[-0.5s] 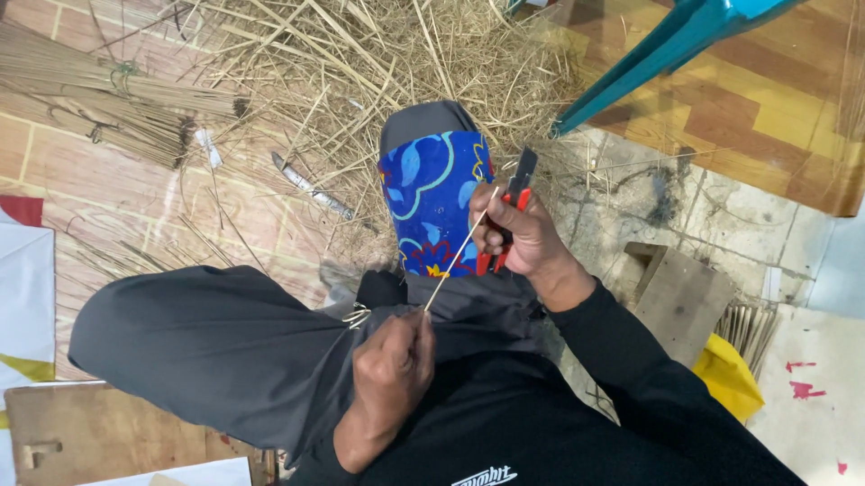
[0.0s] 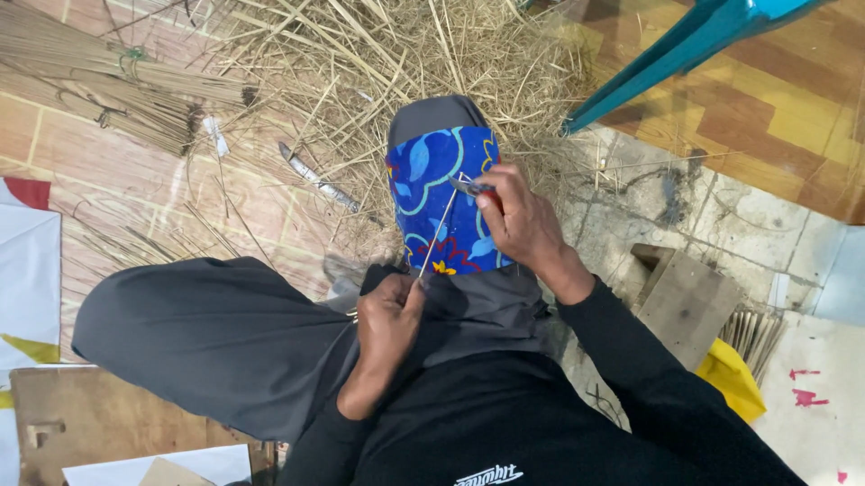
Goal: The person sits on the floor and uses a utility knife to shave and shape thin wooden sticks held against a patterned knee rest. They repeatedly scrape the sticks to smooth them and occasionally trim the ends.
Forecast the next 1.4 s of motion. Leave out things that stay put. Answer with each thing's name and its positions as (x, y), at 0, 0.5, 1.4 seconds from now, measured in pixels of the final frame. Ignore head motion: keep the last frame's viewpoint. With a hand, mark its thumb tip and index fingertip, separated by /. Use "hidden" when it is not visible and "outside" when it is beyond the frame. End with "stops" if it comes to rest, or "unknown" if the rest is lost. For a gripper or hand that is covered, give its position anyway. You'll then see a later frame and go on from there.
thin wooden stick: (437, 236) (436, 232) (423, 250)
right hand: (479, 196)/(479, 181) (473, 204)/(461, 188) (478, 193)/(471, 180)

